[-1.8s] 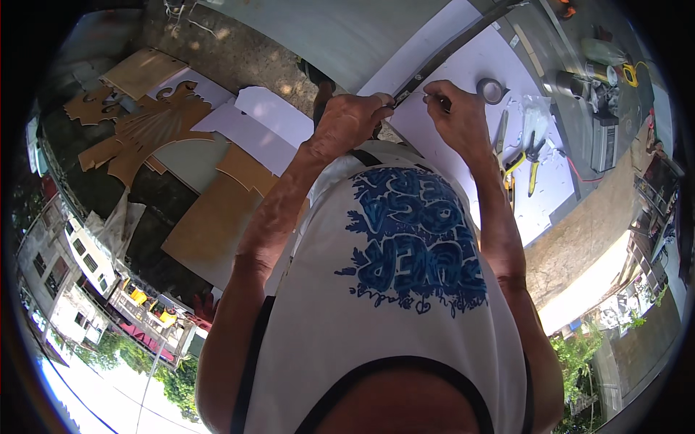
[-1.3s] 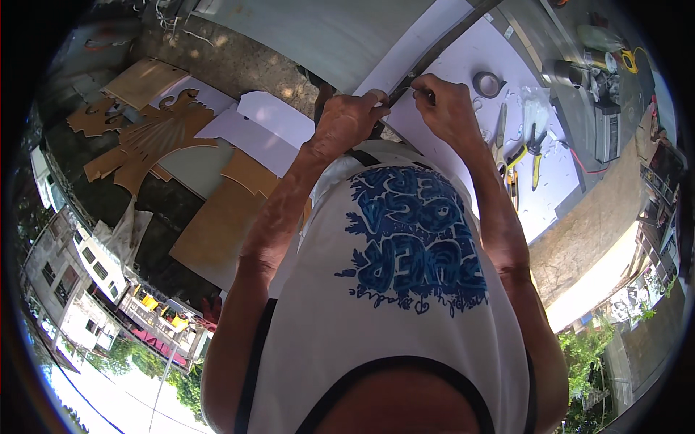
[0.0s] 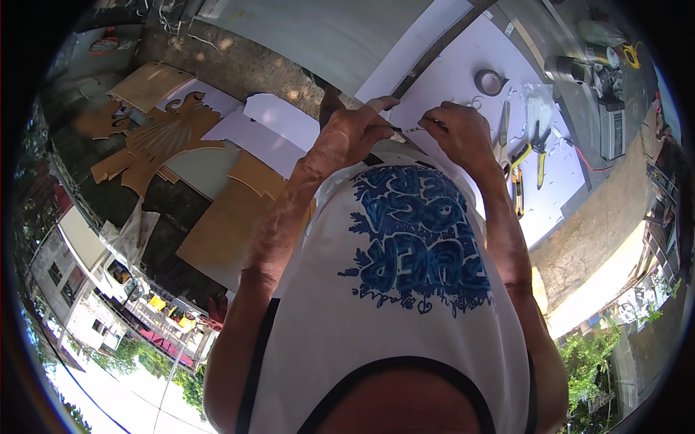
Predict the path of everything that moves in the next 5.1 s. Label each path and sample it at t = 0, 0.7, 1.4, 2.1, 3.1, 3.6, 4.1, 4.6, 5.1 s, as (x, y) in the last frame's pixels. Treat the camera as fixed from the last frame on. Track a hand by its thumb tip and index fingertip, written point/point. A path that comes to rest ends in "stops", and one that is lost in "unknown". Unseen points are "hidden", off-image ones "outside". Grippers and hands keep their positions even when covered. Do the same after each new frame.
long gray metal bar: (441, 44) (441, 44) (420, 23) (399, 34) (430, 21) (424, 35) stops
thin strip of tape: (408, 130) (421, 122) (422, 124) (423, 126) (419, 124) (417, 125) (411, 114) (419, 110) (408, 108)
left hand: (388, 132)/(394, 102) (405, 95)/(381, 66) (330, 85)/(357, 83) (360, 90)/(364, 76) (392, 85)/(386, 67) (385, 99)/(367, 72) (511, 383)/(532, 371) (409, 141)/(404, 118) (383, 108)/(376, 89)
right hand: (425, 122)/(429, 121) (449, 127)/(451, 122) (442, 126)/(445, 122) (444, 124)/(447, 118) (441, 121)/(445, 115) (440, 123)/(443, 116) (429, 109)/(432, 104) (446, 106)/(446, 100) (432, 102)/(431, 98)

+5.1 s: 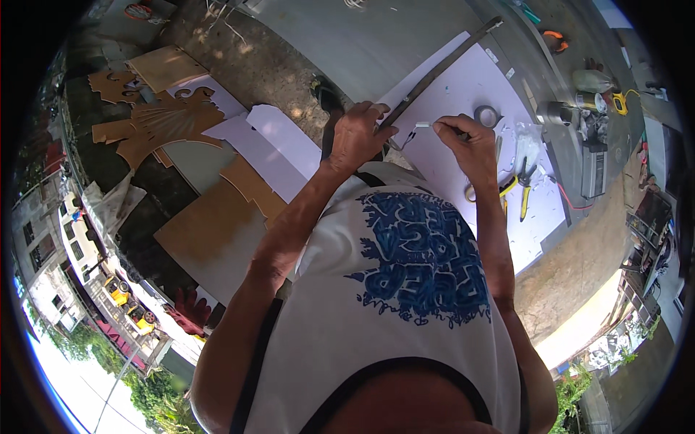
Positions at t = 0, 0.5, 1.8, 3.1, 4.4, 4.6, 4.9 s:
thin strip of tape: (415, 130) (398, 131) (397, 118) stops
left hand: (390, 129)/(387, 111) (393, 148)/(386, 129) (388, 137)/(393, 119) (369, 139)/(379, 127) (361, 134)/(388, 122) (365, 132)/(388, 118) (366, 131)/(392, 116)
right hand: (437, 127)/(437, 124) (415, 126)/(417, 125) (416, 120)/(411, 111) (411, 126)/(411, 122) (413, 122)/(412, 119) stops

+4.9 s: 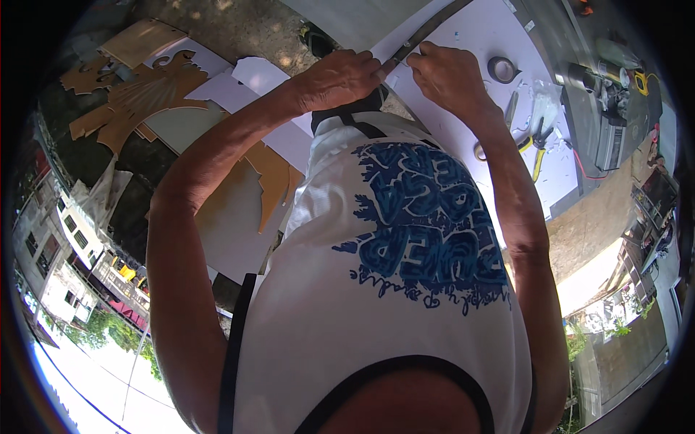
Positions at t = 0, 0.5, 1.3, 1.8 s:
left hand: (362, 79)/(392, 62) (363, 76)/(390, 62) (354, 77)/(379, 66) (355, 69)/(371, 60)

